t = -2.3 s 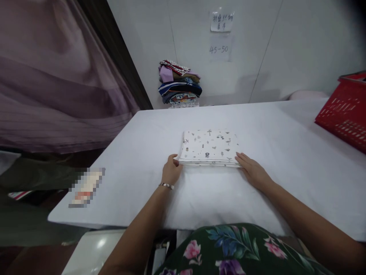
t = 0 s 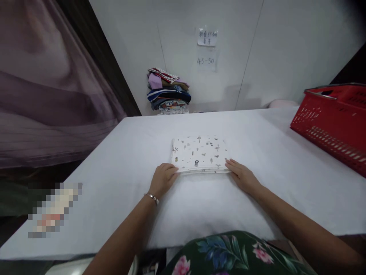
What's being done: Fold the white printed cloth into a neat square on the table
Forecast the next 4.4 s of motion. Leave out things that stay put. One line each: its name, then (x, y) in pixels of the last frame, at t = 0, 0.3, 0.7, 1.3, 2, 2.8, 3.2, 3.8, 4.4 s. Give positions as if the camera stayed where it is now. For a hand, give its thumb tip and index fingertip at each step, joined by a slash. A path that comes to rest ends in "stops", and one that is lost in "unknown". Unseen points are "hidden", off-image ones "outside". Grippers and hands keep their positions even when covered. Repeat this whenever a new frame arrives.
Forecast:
folded white printed cloth: (200, 154) (200, 154) (199, 154) (220, 162) (219, 161) (217, 161) stops
left hand: (178, 174)/(179, 172) (174, 157)/(170, 158) (179, 156)/(175, 161) (187, 164)/(184, 164) (184, 155)/(187, 149) (188, 155)/(188, 159) (187, 155)/(188, 158) (185, 153)/(183, 157) (186, 154)/(184, 159)
right hand: (231, 173)/(225, 166) (229, 155)/(232, 151) (224, 154)/(228, 147) (243, 152)/(244, 147) (189, 157)/(190, 156) (190, 154)/(192, 155) (208, 141)/(207, 139) (221, 137)/(223, 135) (220, 141)/(223, 136)

